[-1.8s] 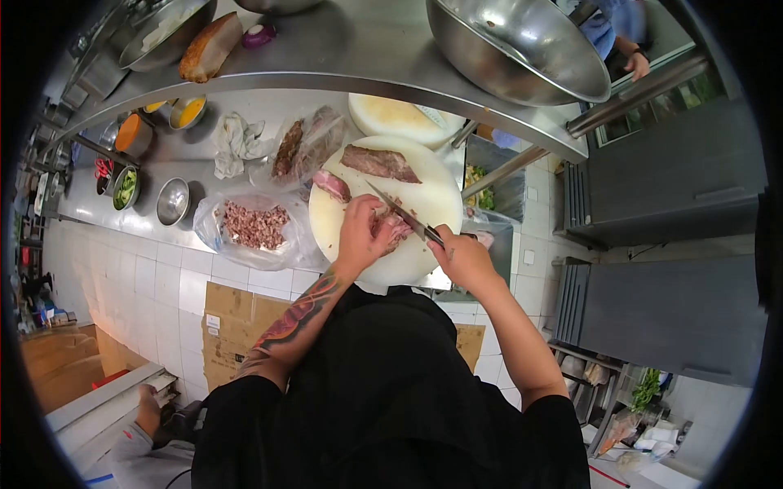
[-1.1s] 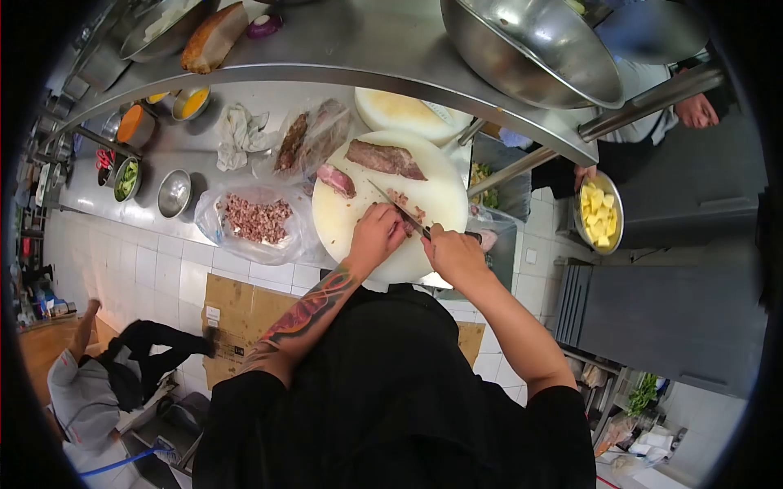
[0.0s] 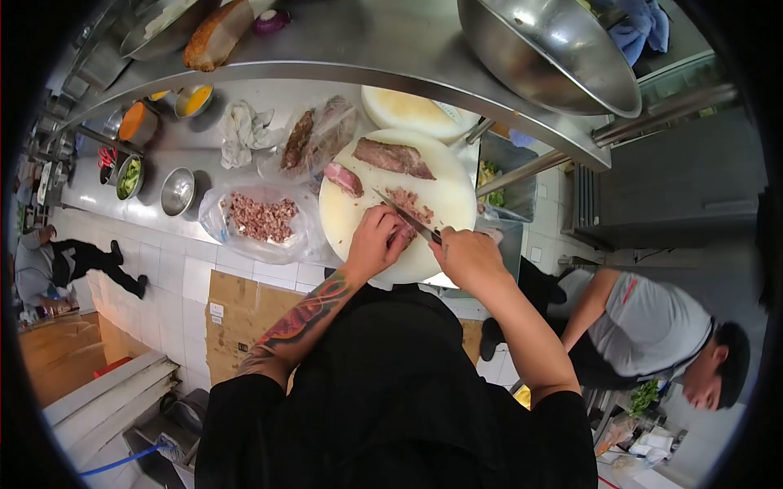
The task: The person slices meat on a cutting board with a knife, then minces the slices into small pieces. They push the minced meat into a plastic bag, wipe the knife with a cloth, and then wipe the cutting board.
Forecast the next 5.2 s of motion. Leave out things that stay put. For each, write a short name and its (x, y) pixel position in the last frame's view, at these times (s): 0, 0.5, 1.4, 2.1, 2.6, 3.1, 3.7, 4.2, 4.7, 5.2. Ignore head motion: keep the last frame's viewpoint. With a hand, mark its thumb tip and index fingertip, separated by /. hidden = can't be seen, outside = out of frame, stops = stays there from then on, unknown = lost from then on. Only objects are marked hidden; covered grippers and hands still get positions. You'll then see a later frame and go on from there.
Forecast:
black-handled kitchen knife: (414, 222) (427, 232) (427, 226) (426, 242) (415, 229) (407, 225) (409, 228) (418, 236) (419, 246) (418, 228)
left hand: (403, 229)/(401, 221) (388, 227)/(385, 206) (351, 193)/(359, 174) (402, 235)/(398, 225) (401, 242)/(395, 225) (399, 244)/(393, 228) (400, 247)/(396, 233) (394, 244)/(391, 231) (393, 241)/(391, 233) (401, 243)/(395, 223)
right hand: (431, 242)/(447, 240) (445, 255)/(461, 258) (446, 251)/(459, 254) (445, 266)/(459, 264) (438, 250)/(453, 247) (428, 243)/(443, 240) (427, 245)/(442, 240) (437, 258)/(448, 258) (429, 263)/(444, 262) (434, 252)/(448, 249)

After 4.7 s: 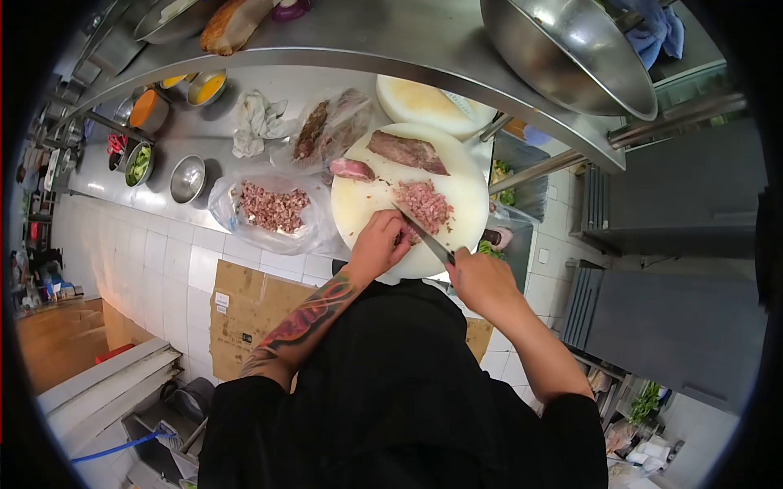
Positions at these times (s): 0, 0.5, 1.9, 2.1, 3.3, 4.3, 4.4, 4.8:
black-handled kitchen knife: (431, 241) (430, 223) (430, 232) (432, 245) (416, 224) (406, 225) (411, 223) (411, 236)
right hand: (441, 258)/(455, 258) (446, 247)/(460, 246) (449, 254)/(464, 254) (451, 267)/(466, 268) (437, 239)/(448, 236) (426, 241)/(440, 240) (433, 243)/(447, 242) (429, 257)/(444, 256)

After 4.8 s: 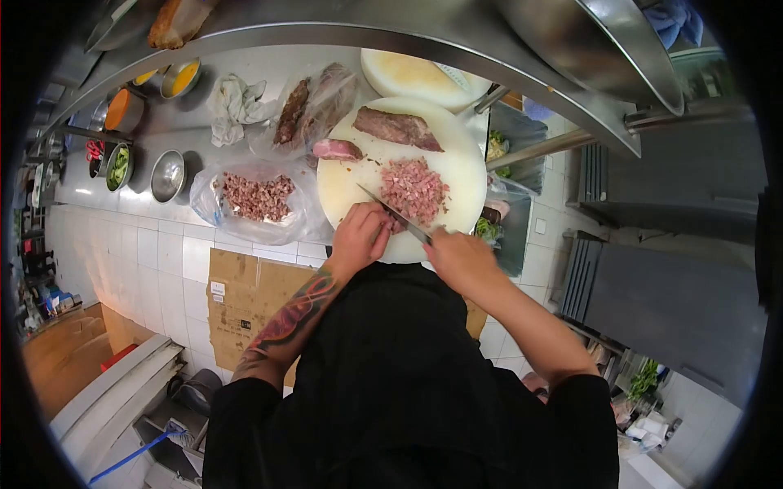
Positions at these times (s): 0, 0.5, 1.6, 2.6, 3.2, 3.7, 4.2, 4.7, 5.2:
black-handled kitchen knife: (405, 221) (418, 226) (400, 223) (384, 222) (475, 225) (433, 232) (384, 228) (323, 208) (474, 200)
bunch of pink meat strips: (394, 224) (391, 222) (384, 226) (367, 227) hidden hidden hidden hidden hidden
pile of diced meat: (412, 188) (412, 188) (412, 188) (412, 188) (423, 199) (453, 191) (333, 188) (251, 186) hidden
left hand: (388, 223)/(387, 218) (391, 227)/(386, 214) (379, 227)/(382, 223) (362, 234)/(368, 230) (392, 199)/(391, 165) (445, 197)/(445, 172) (364, 186)/(352, 160) (273, 164)/(254, 153) (292, 172)/(292, 165)
right hand: (425, 243)/(441, 241) (440, 248)/(455, 242) (423, 246)/(437, 240) (408, 239)/(423, 234) (483, 243)/(477, 258) (422, 251)/(424, 249) (380, 257)/(382, 246) (346, 237)/(348, 222) (479, 241)/(485, 217)

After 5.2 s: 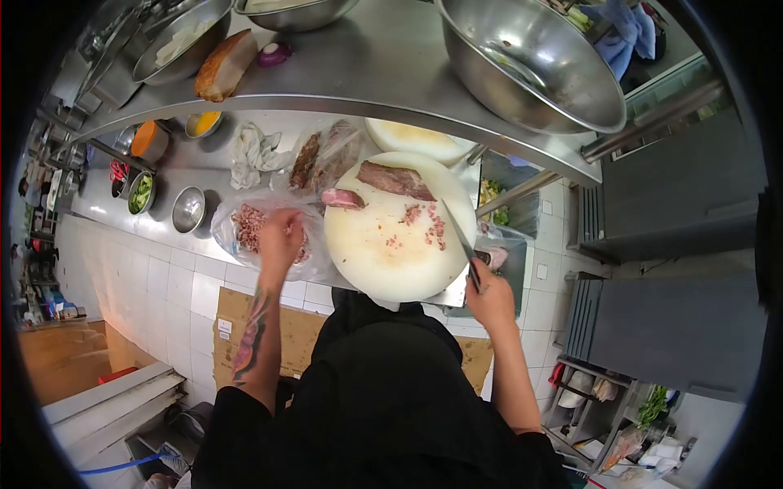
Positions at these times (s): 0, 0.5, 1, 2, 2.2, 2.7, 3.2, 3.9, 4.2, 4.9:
black-handled kitchen knife: (464, 242) (455, 242) (453, 258) (315, 255) (376, 248) (432, 263) (437, 265) (428, 282) (420, 273) (420, 277)
small pink piece of cured meat: (344, 198) (344, 198) (344, 198) (344, 198) (344, 198) (351, 201) (403, 271) stops
left hand: (303, 216)/(303, 210) (390, 199)/(395, 193) (393, 255)/(370, 222) (274, 210)/(253, 192) (262, 212)/(232, 200) (345, 208)/(353, 193) (395, 270)/(407, 258) (395, 277)/(402, 268) stops
right hand: (469, 280)/(474, 257) (465, 278)/(465, 257) (471, 288)/(469, 279) (337, 286)/(338, 272) (389, 283)/(388, 270) (440, 294)/(447, 278) (453, 294)/(458, 280) (449, 304)/(463, 301) (443, 294)/(457, 292) (443, 298)/(458, 297)

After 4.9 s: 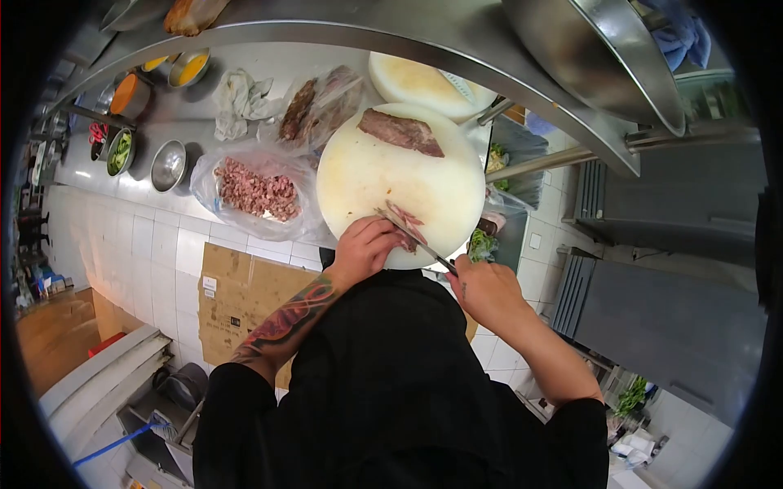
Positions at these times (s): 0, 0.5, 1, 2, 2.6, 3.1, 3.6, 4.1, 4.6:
black-handled kitchen knife: (425, 246) (418, 237) (403, 231) (403, 234) (411, 243) (488, 238) (472, 243) (455, 237) (448, 219)
small pink piece of cured meat: (403, 235) (400, 235) (397, 228) (398, 224) (403, 221) (390, 211) (400, 221) (408, 208) (406, 207)
left hand: (390, 241)/(398, 235) (388, 241)/(395, 236) (384, 240)/(393, 234) (377, 237)/(386, 230) (373, 249)/(380, 241) (424, 227)/(432, 207) (418, 205)/(430, 199) (413, 229)/(420, 203) (417, 213)/(422, 203)
right hand: (448, 272)/(465, 271) (443, 261)/(461, 258) (429, 254)/(445, 251) (432, 255)/(447, 249) (431, 278)/(438, 255) (484, 271)/(492, 254) (471, 280)/(477, 265) (466, 274)/(469, 259) (462, 250)/(474, 251)

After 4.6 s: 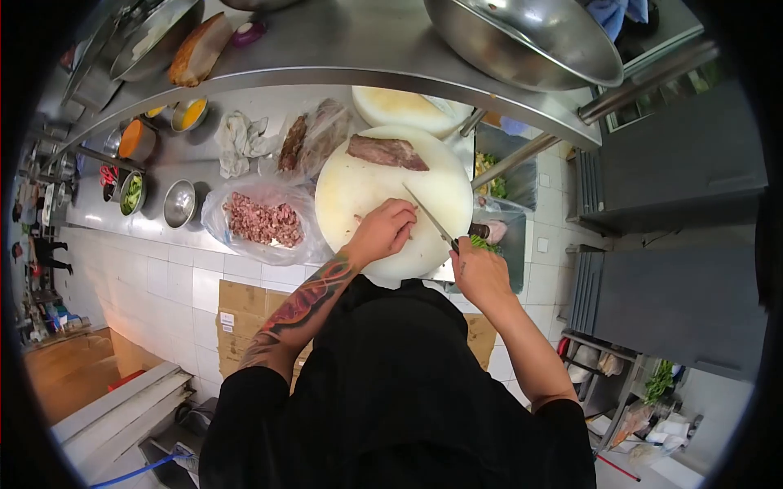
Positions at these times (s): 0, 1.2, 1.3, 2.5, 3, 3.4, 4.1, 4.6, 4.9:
black-handled kitchen knife: (437, 225) (431, 231) (423, 226) (423, 226) (407, 217) (405, 210) (403, 223) stops
small pink piece of cured meat: (399, 220) (402, 225) (402, 226) (398, 228) (392, 230) (390, 228) (388, 221) (386, 234) (395, 225)
left hand: (408, 224)/(412, 214) (404, 224)/(409, 219) (404, 225)/(407, 220) (402, 228)/(401, 212) (398, 227)/(399, 220) (395, 227)/(396, 219) (398, 233)/(392, 223) (386, 251)/(375, 221) (395, 235)/(394, 222)
right hand: (453, 252)/(466, 251) (447, 254)/(460, 256) (441, 250)/(454, 252) (443, 253)/(455, 250) (425, 239)/(440, 240) (423, 229)/(440, 232) (420, 248)/(431, 236) stops

